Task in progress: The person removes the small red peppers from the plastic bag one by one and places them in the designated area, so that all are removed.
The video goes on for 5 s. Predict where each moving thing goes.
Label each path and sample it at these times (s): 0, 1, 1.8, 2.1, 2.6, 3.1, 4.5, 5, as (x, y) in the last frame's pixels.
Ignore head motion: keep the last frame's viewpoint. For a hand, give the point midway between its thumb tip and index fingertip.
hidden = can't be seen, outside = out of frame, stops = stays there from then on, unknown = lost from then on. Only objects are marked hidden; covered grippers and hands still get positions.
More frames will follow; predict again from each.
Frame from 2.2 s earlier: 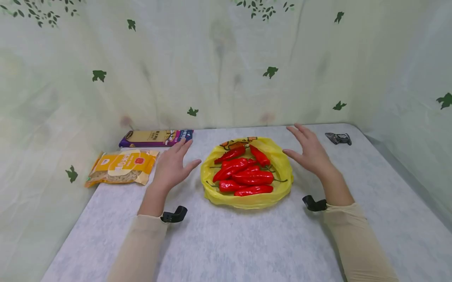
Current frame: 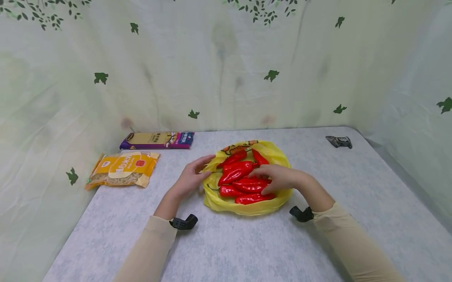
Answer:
small red pepper: (251, 185) (250, 190) (261, 149) (278, 134) (293, 133) (304, 141) (305, 152) (307, 154)
right hand: (248, 186) (247, 193) (257, 152) (273, 138) (287, 135) (301, 144) (301, 152) (295, 138)

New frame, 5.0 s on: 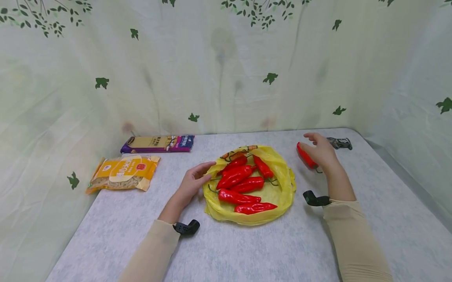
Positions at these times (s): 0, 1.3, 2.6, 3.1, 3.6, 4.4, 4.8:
small red pepper: (248, 185) (248, 185) (245, 188) (245, 189) (246, 186) (249, 178) (253, 165)
right hand: (295, 140) (248, 172) (241, 189) (241, 189) (243, 187) (249, 177) (253, 166)

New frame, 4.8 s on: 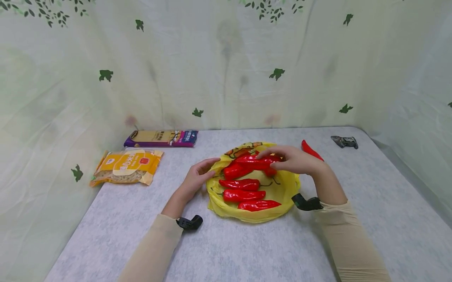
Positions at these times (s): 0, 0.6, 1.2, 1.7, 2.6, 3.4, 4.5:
small red pepper: (257, 162) (281, 138) (299, 130) (313, 133) (326, 144) (326, 151) (324, 153)
right hand: (258, 163) (278, 141) (297, 133) (308, 133) (323, 144) (324, 152) (323, 150)

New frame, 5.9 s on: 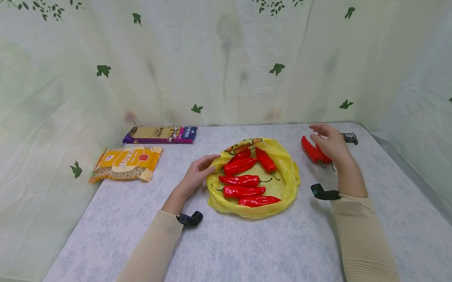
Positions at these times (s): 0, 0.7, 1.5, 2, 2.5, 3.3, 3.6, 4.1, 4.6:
right hand: (303, 130) (282, 137) (267, 148) (263, 151) (259, 154) (249, 168) (247, 173) (243, 177) (241, 179)

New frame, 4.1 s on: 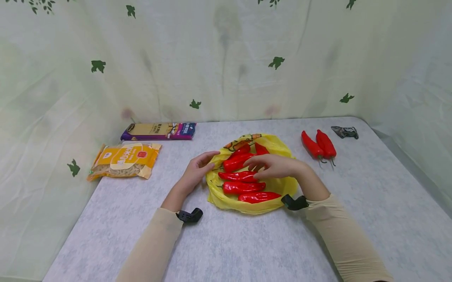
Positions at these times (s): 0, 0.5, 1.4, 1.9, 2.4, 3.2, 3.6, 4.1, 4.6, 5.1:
small red pepper: (240, 176) (240, 176) (241, 176) (240, 173) (244, 168) (247, 174) (249, 169) (257, 156) (270, 142) (283, 130)
right hand: (242, 173) (241, 175) (241, 176) (242, 172) (246, 167) (249, 170) (250, 166) (259, 154) (271, 140) (283, 128)

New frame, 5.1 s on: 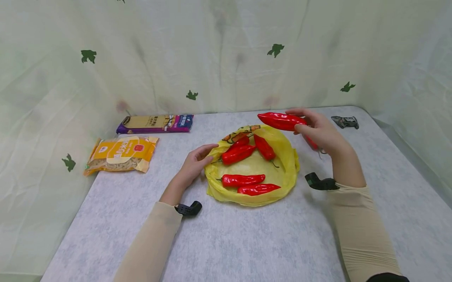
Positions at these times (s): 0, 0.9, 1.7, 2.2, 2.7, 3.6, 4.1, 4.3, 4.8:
small red pepper: (282, 121) (295, 115) (304, 113) (306, 112) (308, 113) (311, 120) (311, 125) (309, 127) (303, 133)
right hand: (282, 119) (295, 113) (302, 113) (303, 114) (303, 116) (304, 122) (305, 127) (303, 128) (295, 134)

